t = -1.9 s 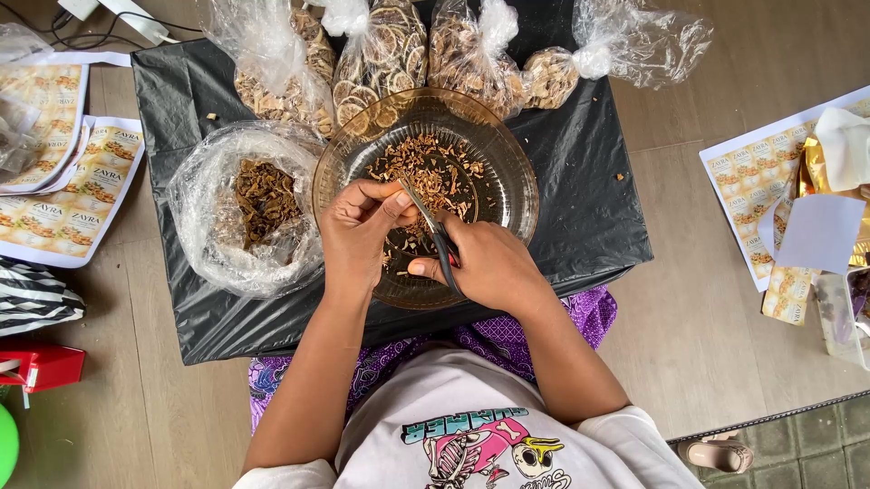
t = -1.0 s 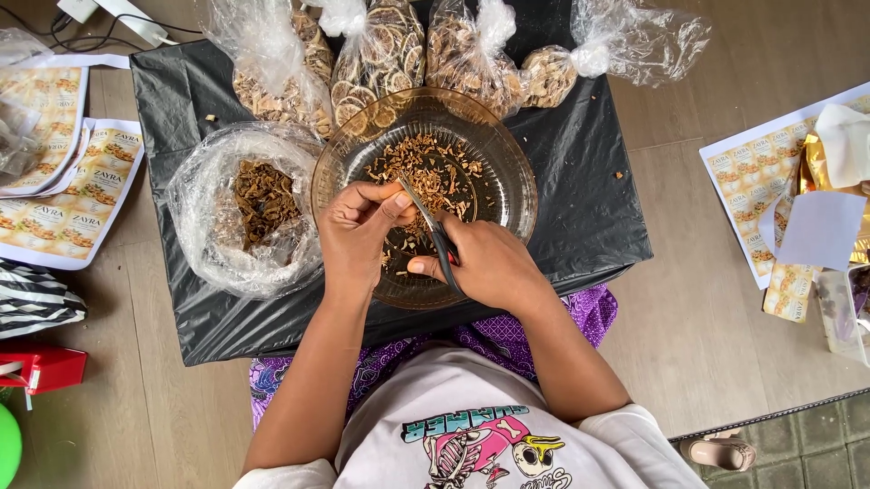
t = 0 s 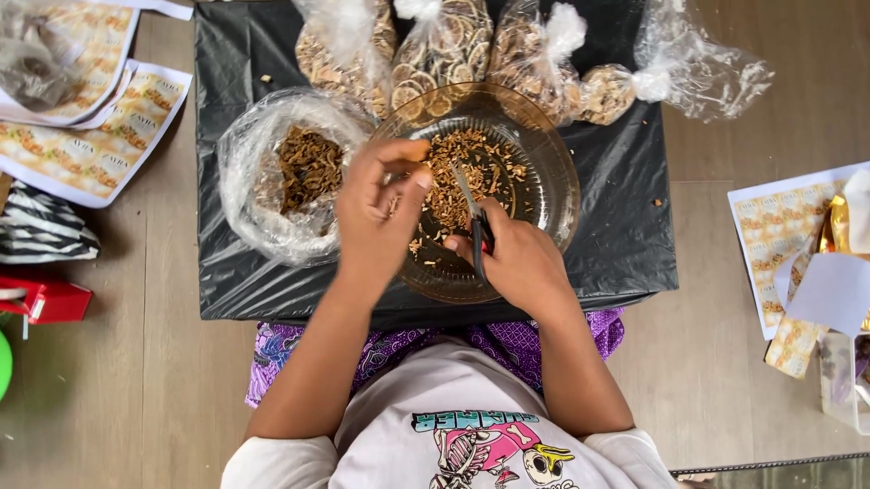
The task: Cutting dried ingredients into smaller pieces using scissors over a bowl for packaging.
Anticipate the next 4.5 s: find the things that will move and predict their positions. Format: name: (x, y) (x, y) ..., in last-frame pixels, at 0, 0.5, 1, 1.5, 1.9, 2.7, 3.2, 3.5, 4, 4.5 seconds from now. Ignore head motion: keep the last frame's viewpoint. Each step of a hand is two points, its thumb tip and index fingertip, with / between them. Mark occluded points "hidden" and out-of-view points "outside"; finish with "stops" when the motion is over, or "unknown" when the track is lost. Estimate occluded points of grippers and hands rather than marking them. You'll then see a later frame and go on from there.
small dried brown root piece: hidden hidden hidden hidden (293, 168) (454, 184) (463, 201) stops
left hand: (426, 168)/(421, 138) (275, 168)/(290, 160) (283, 165)/(284, 166) (262, 175)/(287, 172) (281, 178)/(299, 158) (453, 187)/(444, 171) (464, 209)/(455, 194) stops

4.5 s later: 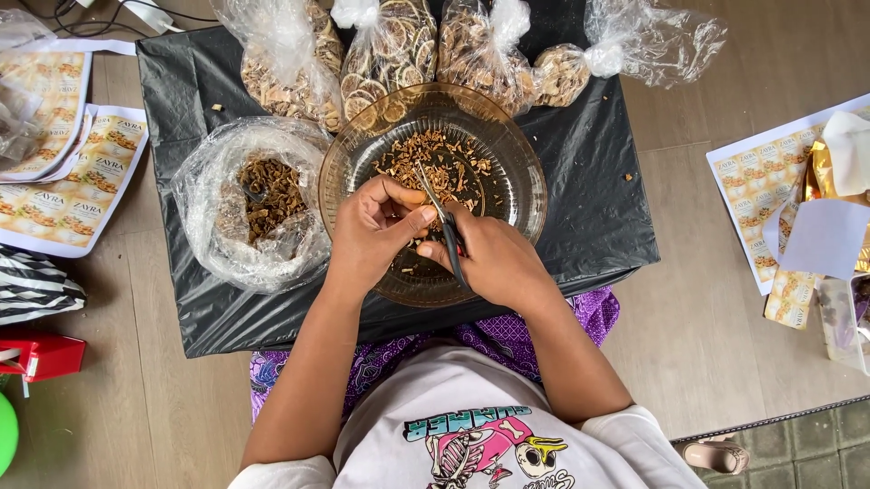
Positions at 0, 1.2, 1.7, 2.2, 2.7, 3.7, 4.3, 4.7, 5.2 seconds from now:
small dried brown root piece: (428, 204) (424, 195) (422, 192) (417, 190) (419, 191) (425, 197) (422, 195) (424, 197) (418, 191)
left hand: (429, 211)/(418, 202) (424, 203)/(413, 193) (423, 201)/(414, 190) (418, 194)/(405, 182) (417, 195)/(409, 185) (424, 204)/(415, 193) (422, 200)/(414, 192) (424, 201)/(413, 194) (419, 195)/(412, 186)

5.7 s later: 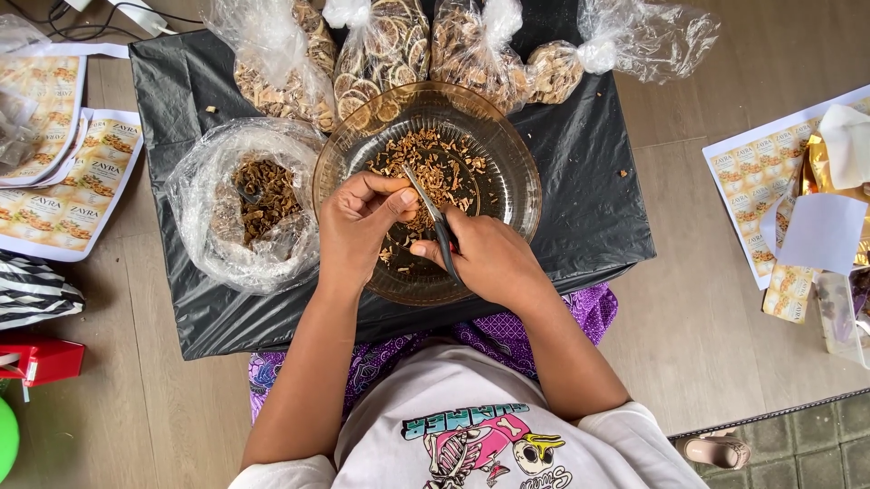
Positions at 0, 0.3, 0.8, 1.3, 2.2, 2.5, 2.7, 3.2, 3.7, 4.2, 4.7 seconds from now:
left hand: (410, 194)/(402, 186) (409, 189)/(404, 179) (407, 190)/(390, 163) (408, 190)/(391, 161) (409, 192)/(392, 162) (411, 193)/(392, 163) (409, 194)/(390, 163) (411, 195)/(389, 174) (407, 194)/(387, 179) (411, 197)/(387, 189) (403, 190)/(386, 181)

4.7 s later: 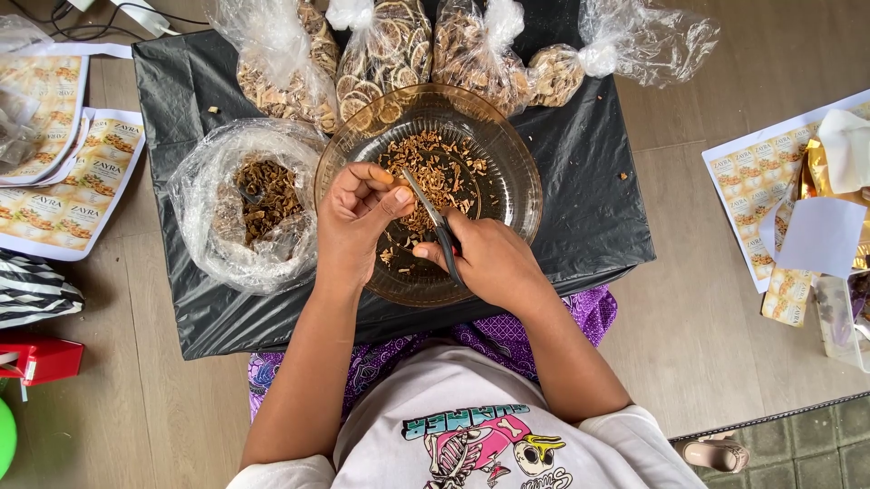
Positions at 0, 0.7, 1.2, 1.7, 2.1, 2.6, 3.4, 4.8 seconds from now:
small dried brown root piece: (406, 187) (408, 190) (413, 193) (408, 194) (407, 194) (410, 196) (401, 190) (414, 205)
left hand: (405, 190)/(387, 181) (412, 193)/(390, 160) (415, 199)/(397, 166) (411, 196)/(389, 171) (410, 196)/(388, 170) (414, 200)/(392, 163) (406, 193)/(387, 162) (422, 212)/(399, 209)

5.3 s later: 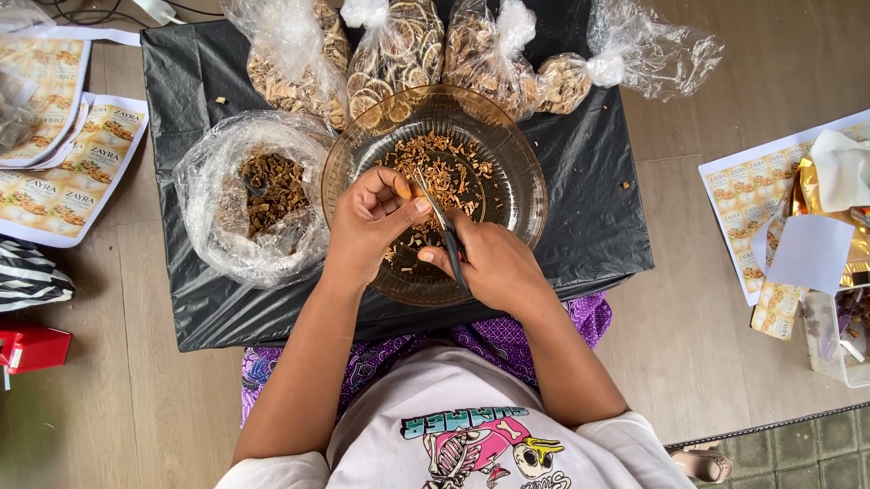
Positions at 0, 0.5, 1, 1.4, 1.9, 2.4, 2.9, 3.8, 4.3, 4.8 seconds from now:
small dried brown root piece: hidden hidden hidden hidden hidden hidden hidden hidden (269, 196) (398, 176)
left hand: (427, 204)/(408, 199) (421, 198)/(411, 193) (422, 198)/(412, 191) (418, 198)/(409, 191) (419, 200)/(406, 193) (422, 194)/(420, 176) (400, 176)/(410, 157) (241, 194)/(254, 185) (259, 203)/(264, 198) (395, 185)/(397, 165)

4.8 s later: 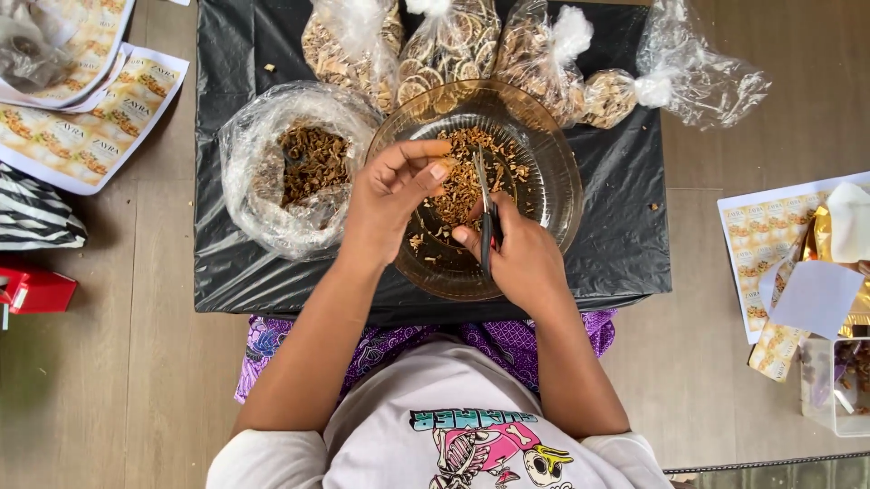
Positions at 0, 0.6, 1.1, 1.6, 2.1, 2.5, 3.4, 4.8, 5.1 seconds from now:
small dried brown root piece: (446, 162) (470, 185) (475, 191) (472, 189) (472, 189) (470, 186) (470, 188) (460, 179) (460, 179)
left hand: (442, 170)/(446, 151) (469, 188)/(466, 178) (477, 197)/(469, 186) (474, 194)/(463, 186) (474, 193)/(464, 183) (473, 190)/(465, 180) (469, 192)/(462, 180) (459, 183)/(452, 168) (461, 183)/(452, 169)
right hand: (463, 231)/(482, 219) (461, 243)/(475, 226) (470, 238)/(485, 224) (469, 240)/(487, 217) (468, 238)/(483, 225) (468, 240)/(483, 227) (468, 243)/(485, 232) (466, 247)/(484, 246) (466, 245)/(482, 246)

